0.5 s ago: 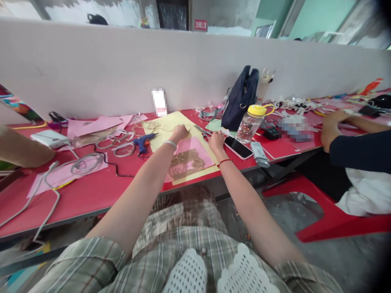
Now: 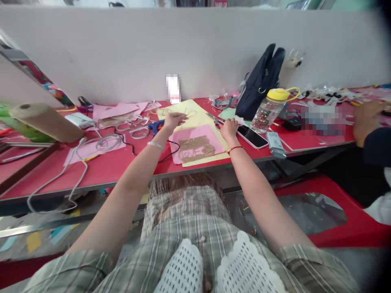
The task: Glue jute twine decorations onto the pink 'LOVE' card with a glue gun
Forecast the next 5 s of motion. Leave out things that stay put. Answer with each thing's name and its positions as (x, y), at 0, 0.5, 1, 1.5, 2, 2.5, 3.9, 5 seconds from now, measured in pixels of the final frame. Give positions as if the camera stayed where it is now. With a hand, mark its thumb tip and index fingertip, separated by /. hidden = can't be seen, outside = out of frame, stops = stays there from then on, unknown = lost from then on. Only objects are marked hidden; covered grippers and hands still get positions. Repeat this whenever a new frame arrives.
metal scissors: (218, 122) (218, 122) (218, 122) (218, 122) (217, 123) (214, 123) (198, 133) hidden
left hand: (185, 114)/(184, 115) (174, 106)/(172, 108) (178, 118)/(175, 120) (184, 125)/(183, 125) (184, 130)/(182, 129) (183, 127)/(182, 126) (184, 122)/(180, 124) (189, 115)/(182, 112)
right hand: (223, 125)/(225, 123) (194, 122)/(191, 115) (189, 125)/(184, 124) (189, 126)/(191, 130) (216, 124)/(220, 122) (217, 126)/(222, 122) (195, 132)/(196, 136) unknown

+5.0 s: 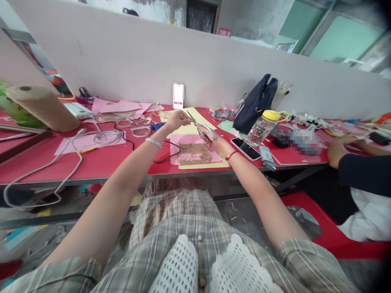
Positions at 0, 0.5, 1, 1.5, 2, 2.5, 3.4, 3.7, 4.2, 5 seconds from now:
loose tangled jute twine: (171, 116) (172, 116) (174, 118) (174, 118) (173, 118) (174, 118) (175, 118) (173, 115) (183, 119) (177, 116)
left hand: (193, 122)/(187, 118) (190, 125)/(186, 125) (186, 137)/(182, 139) (185, 142)/(181, 140) (181, 132)/(178, 133) (185, 137)/(178, 137) (186, 127)/(182, 126) (190, 119)/(188, 120) (193, 112)/(192, 112) (187, 139)/(187, 137)

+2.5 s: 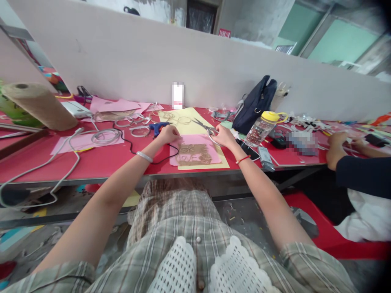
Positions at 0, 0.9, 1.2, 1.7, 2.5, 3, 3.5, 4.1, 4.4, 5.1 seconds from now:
blue glue gun: (157, 128) (157, 128) (157, 128) (157, 128) (157, 128) (159, 121) (161, 114) (201, 123) (204, 127) (202, 116)
metal scissors: (208, 129) (207, 135) (206, 132) (202, 122) (214, 132) stops
short jute twine piece: hidden hidden hidden hidden (186, 137) (168, 105) (157, 101) (177, 114) (179, 124) (179, 133)
left hand: (184, 137)/(177, 137) (185, 127)/(181, 126) (189, 119)/(187, 120) (192, 112)/(191, 112) (186, 139)/(186, 137) (168, 110)/(169, 108) (159, 98)/(155, 99) (177, 111)/(176, 112) (179, 123)/(177, 123) (174, 139)/(178, 139)
right hand: (208, 134)/(214, 133) (200, 135)/(207, 142) (202, 128)/(203, 139) (201, 116)/(203, 131) (213, 134)/(217, 134) unknown

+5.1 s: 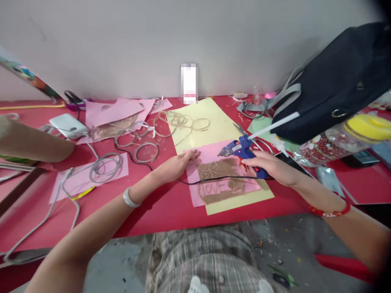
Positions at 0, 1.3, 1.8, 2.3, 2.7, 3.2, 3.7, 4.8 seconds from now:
blue glue gun: (241, 150) (238, 148) (238, 146) (235, 145) (249, 125) (152, 149) hidden (164, 142)
short jute twine piece: (198, 153) (200, 150) (200, 150) (200, 150) (190, 147) (186, 144) (180, 139) (216, 156)
left hand: (192, 164)/(197, 162) (200, 154)/(196, 158) (200, 154)/(197, 158) (200, 154)/(196, 158) (190, 144)/(187, 148) unknown
right hand: (240, 162)/(242, 167) (241, 161)/(250, 168) (240, 159)/(251, 166) (237, 156)/(246, 165) (239, 139)/(237, 140) (151, 163)/(162, 142) unknown

